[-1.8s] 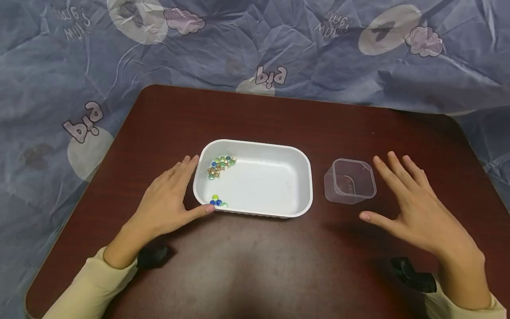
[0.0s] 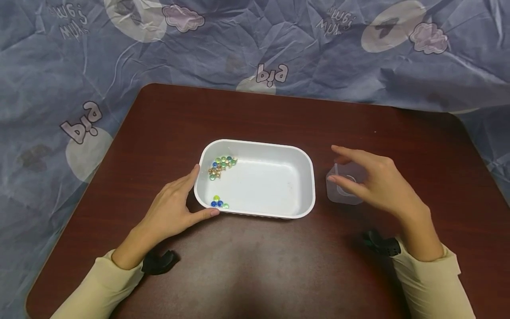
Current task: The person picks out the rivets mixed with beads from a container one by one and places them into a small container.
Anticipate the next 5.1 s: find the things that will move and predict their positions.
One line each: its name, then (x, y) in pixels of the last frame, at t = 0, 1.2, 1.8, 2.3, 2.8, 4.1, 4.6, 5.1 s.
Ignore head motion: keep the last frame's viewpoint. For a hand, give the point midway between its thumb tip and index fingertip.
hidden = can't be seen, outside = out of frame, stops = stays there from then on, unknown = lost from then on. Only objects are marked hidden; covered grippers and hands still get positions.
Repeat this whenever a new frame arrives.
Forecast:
right hand: (336, 165) (303, 153) (294, 153) (287, 150) (280, 149) (255, 138) (242, 131) (229, 137)

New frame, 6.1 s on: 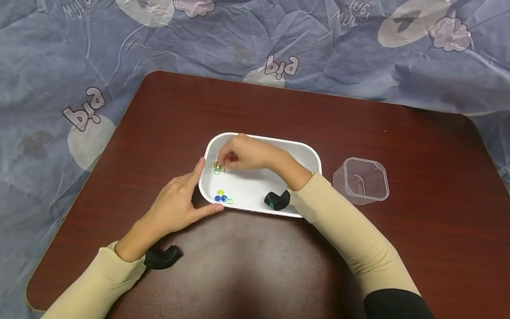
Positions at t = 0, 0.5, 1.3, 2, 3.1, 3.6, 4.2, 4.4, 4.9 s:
small gold rivet: hidden hidden (226, 169) (224, 165) (235, 148) (247, 149) (269, 152) (275, 151) (293, 150)
right hand: (229, 167) (229, 172) (231, 173) (232, 167) (243, 149) (253, 149) (276, 154) (282, 152) (300, 151)

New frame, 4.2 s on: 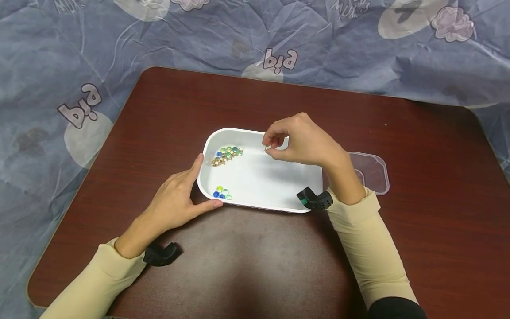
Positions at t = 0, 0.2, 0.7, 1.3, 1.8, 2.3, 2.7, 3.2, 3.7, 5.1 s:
small gold rivet: (267, 147) (274, 146) (291, 145) (311, 145) (324, 144) (342, 144) (358, 145) (378, 144) (388, 146) hidden
right hand: (275, 148) (280, 147) (299, 145) (319, 147) (333, 146) (350, 149) (367, 150) (387, 150) (397, 150) (383, 149)

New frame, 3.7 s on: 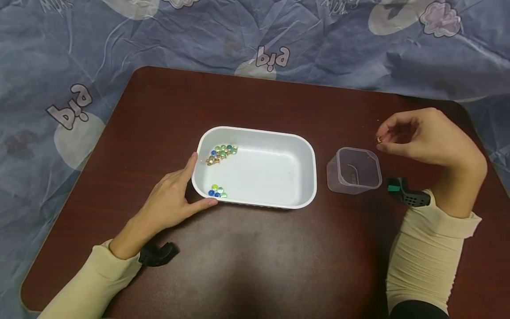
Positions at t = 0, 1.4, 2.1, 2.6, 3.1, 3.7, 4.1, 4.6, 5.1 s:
right hand: (388, 144) (375, 143) (349, 140) (327, 140) (310, 138) (288, 138) (278, 137) (258, 132) (241, 127)

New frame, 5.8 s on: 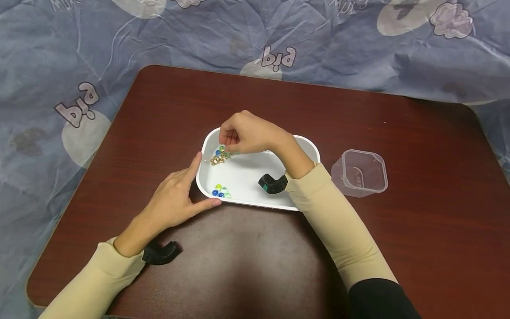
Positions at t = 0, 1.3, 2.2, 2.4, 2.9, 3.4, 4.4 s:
small gold rivet: hidden (214, 163) (216, 163) (216, 163) (216, 157) (221, 148) (239, 143)
right hand: (232, 147) (223, 162) (223, 164) (223, 163) (224, 158) (231, 150) (250, 145)

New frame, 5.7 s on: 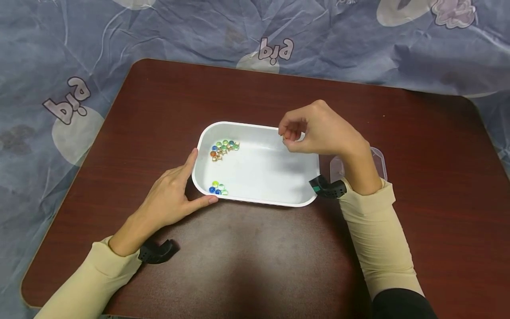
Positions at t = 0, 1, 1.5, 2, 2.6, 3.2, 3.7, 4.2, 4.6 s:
small gold rivet: (283, 137) (308, 135) (331, 130) (352, 127) (383, 124) (350, 174) stops
right hand: (293, 139) (316, 138) (338, 134) (358, 131) (390, 128) (410, 136) (405, 133) (399, 132) (396, 130)

